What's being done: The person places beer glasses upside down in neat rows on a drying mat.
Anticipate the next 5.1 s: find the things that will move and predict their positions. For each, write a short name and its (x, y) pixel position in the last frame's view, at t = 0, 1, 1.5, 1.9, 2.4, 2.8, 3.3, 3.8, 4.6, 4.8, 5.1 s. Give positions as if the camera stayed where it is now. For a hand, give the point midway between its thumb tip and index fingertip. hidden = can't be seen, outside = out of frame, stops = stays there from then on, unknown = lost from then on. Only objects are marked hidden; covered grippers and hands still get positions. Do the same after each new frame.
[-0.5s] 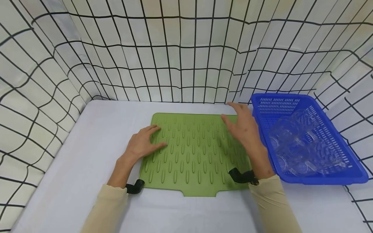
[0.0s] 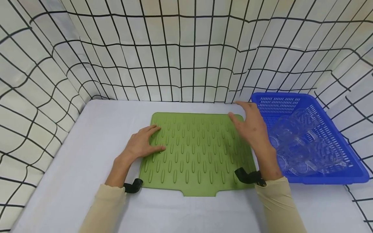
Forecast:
right hand: (226, 108) (246, 109) (257, 108) (265, 109) (273, 110) (276, 114) (275, 116) (271, 119) (269, 124) (269, 122) (274, 116)

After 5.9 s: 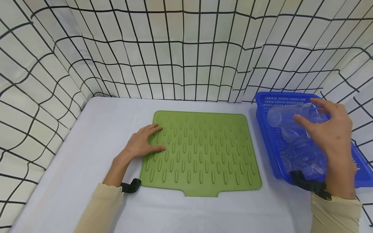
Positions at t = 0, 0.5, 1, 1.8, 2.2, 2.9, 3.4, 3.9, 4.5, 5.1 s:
clear glass beer mug with handle: (295, 115) (289, 109) (278, 106) (267, 106) (262, 106) (251, 108) (244, 108) (235, 110) (228, 113) (218, 115)
right hand: (297, 106) (296, 101) (288, 100) (276, 101) (270, 102) (259, 102) (252, 103) (244, 104) (235, 107) (227, 110)

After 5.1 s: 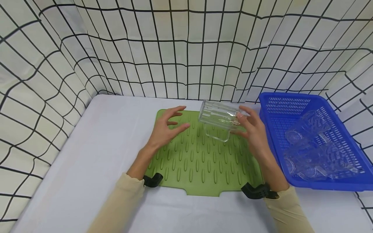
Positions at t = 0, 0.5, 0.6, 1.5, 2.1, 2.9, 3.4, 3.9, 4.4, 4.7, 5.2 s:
clear glass beer mug with handle: (221, 115) (214, 118) (212, 119) (205, 120) (202, 119) (194, 116) (189, 114) (185, 113) (182, 113) (180, 112) (178, 112)
left hand: (180, 116) (184, 116) (185, 116) (184, 115) (184, 115) (178, 111) (174, 109) (171, 108) (169, 108) (167, 107) (166, 107)
right hand: (231, 110) (223, 112) (221, 112) (214, 113) (213, 115) (216, 118) (217, 127) (216, 137) (220, 141) (220, 144) (222, 147)

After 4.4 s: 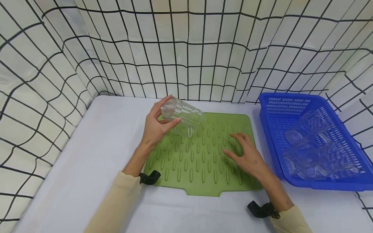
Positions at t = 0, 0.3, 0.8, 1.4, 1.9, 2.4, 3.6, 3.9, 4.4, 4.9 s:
clear glass beer mug with handle: (182, 113) (180, 113) (178, 112) (174, 112) (172, 112) (169, 111) (168, 111) (170, 112) (171, 112) (173, 112)
left hand: (170, 108) (167, 107) (167, 108) (162, 107) (162, 106) (161, 106) (165, 106) (167, 107) (169, 107) (170, 107)
right hand: (220, 142) (221, 144) (222, 147) (222, 153) stops

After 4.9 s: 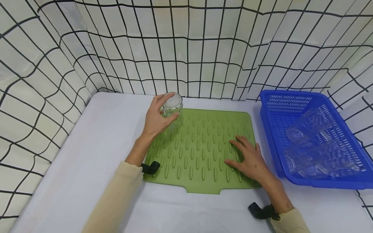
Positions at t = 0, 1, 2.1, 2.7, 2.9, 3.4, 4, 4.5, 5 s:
left hand: (170, 104) (170, 102) (158, 108) (157, 116) (158, 119) (159, 129) (157, 135) (159, 140) unknown

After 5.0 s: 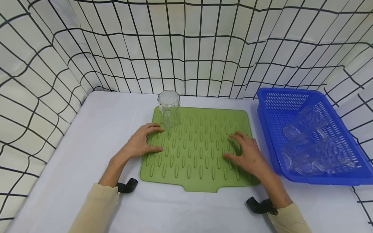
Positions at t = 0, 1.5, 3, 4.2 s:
right hand: (220, 144) (246, 121) (289, 130) (291, 132)

